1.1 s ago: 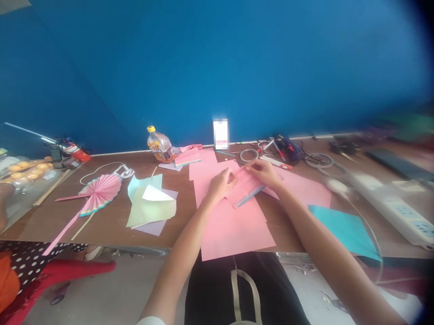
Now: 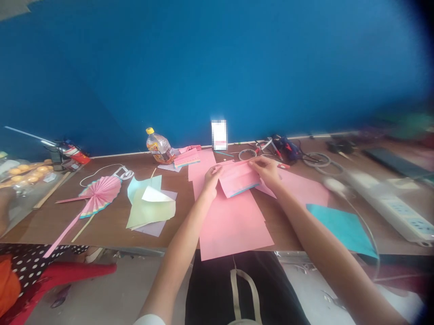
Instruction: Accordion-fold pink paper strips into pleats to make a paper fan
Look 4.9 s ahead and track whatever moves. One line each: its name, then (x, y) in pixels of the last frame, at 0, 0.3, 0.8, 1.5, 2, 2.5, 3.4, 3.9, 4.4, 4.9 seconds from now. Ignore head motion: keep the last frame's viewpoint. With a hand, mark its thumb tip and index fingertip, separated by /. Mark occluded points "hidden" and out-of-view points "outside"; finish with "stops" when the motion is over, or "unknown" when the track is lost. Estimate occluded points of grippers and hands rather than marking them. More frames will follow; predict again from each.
pink pleated paper with teal edge: (239, 178) (239, 174) (240, 175) (240, 178) (241, 183) (241, 184) (239, 190) stops
left hand: (223, 168)/(221, 166) (218, 166)/(215, 164) (227, 171)/(227, 168) (229, 175)/(228, 165) (233, 177)/(232, 178) (231, 176)/(232, 175) (235, 175)/(234, 178) stops
right hand: (251, 163)/(250, 163) (252, 162)/(252, 162) (253, 162)/(253, 163) (249, 165)/(250, 166) (246, 166)/(247, 169) (246, 167)/(245, 161) (241, 170)/(240, 171) (239, 171)/(239, 170) (239, 176)/(238, 174) (240, 175)/(239, 175)

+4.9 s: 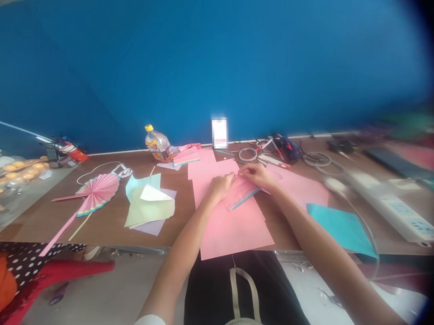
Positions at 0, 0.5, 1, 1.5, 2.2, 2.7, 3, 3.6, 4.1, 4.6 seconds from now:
pink pleated paper with teal edge: (241, 190) (241, 190) (241, 191) (241, 188) (242, 187) (245, 182) (245, 181) (241, 184) stops
left hand: (235, 178)/(233, 181) (235, 178)/(234, 180) (235, 179)/(235, 180) (235, 178)/(233, 182) (233, 178)/(234, 181) (231, 177)/(236, 175) (230, 176)/(234, 175) (233, 177)/(231, 179) (224, 178)/(231, 175) (223, 177)/(231, 172)
right hand: (241, 174)/(239, 174) (241, 172)/(239, 171) (240, 175)/(238, 174) (241, 174)/(240, 173) (245, 171)/(244, 170) (249, 166)/(249, 162) (250, 165)/(251, 161) (245, 167)/(241, 163) (250, 166)/(245, 159) (248, 165)/(245, 160)

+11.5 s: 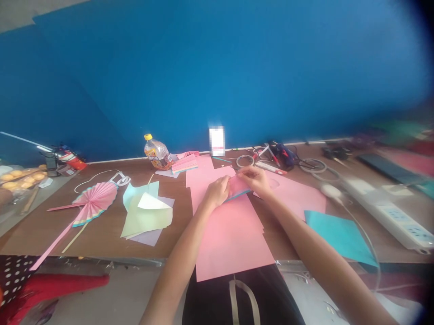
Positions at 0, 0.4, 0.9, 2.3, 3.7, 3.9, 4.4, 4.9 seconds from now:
left hand: (229, 182)/(231, 181) (230, 182)/(230, 185) (230, 183)/(232, 184) (231, 186)/(231, 191) (226, 186)/(228, 181) (225, 183)/(228, 177) (224, 189)/(230, 175) (222, 186)/(230, 179)
right hand: (239, 175)/(240, 174) (237, 177)/(237, 177) (237, 179)/(235, 175) (247, 174)/(245, 163) (239, 179)/(235, 170) (238, 180)/(234, 169) (237, 181)/(233, 169) (237, 178)/(236, 175)

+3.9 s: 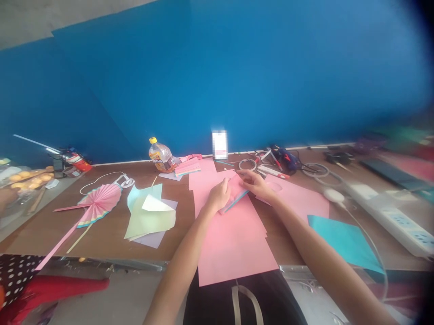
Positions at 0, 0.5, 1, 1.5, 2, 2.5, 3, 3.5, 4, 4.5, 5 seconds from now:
pink pleated paper with teal edge: (235, 191) (235, 192) (233, 194) (233, 197) (233, 199) (234, 196) (234, 181) (233, 181) (233, 179) stops
left hand: (227, 187)/(230, 181) (226, 192)/(232, 179) (224, 190)/(232, 183) (228, 187)/(230, 189) (231, 188)/(231, 192) (232, 187)/(232, 189) (223, 179)/(216, 174) (221, 179)/(215, 171) (220, 178)/(220, 175) (217, 182)/(220, 174) (231, 187)/(227, 178)
right hand: (240, 183)/(236, 173) (239, 184)/(235, 173) (239, 182)/(238, 178) (238, 184)/(233, 184) (239, 186)/(235, 186) (242, 185)/(237, 185) (249, 177)/(245, 173) (247, 179)/(244, 173) (248, 177)/(244, 172) (253, 179)/(247, 173) (249, 175)/(247, 178)

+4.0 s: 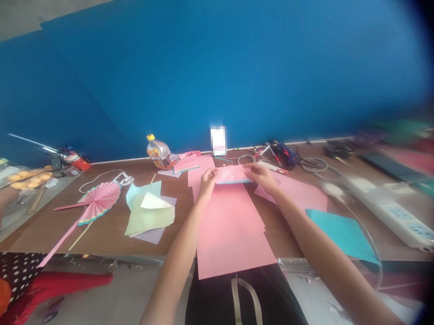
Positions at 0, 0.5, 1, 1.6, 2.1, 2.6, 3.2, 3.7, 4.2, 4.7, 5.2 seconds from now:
pink pleated paper with teal edge: (233, 175) (235, 174) (233, 174) (231, 168) (229, 168) (229, 168) (235, 173) (232, 177) (233, 179) (236, 197) (233, 185)
left hand: (219, 174)/(219, 172) (217, 178)/(219, 170) (230, 183)/(227, 174) (223, 175)/(224, 176) (222, 174)/(213, 167) (223, 176)/(211, 164) (223, 180)/(223, 177) (220, 179)/(222, 176) (220, 183)/(225, 179) (237, 185)/(239, 179) (230, 175)/(231, 177)
right hand: (247, 173)/(244, 168) (252, 174)/(247, 168) (248, 171)/(247, 174) (245, 174)/(246, 176) (243, 175)/(246, 170) (244, 174)/(246, 161) (248, 174)/(250, 168) (247, 171)/(243, 170) (249, 170)/(245, 171) (241, 178)/(240, 177) (236, 180)/(233, 177)

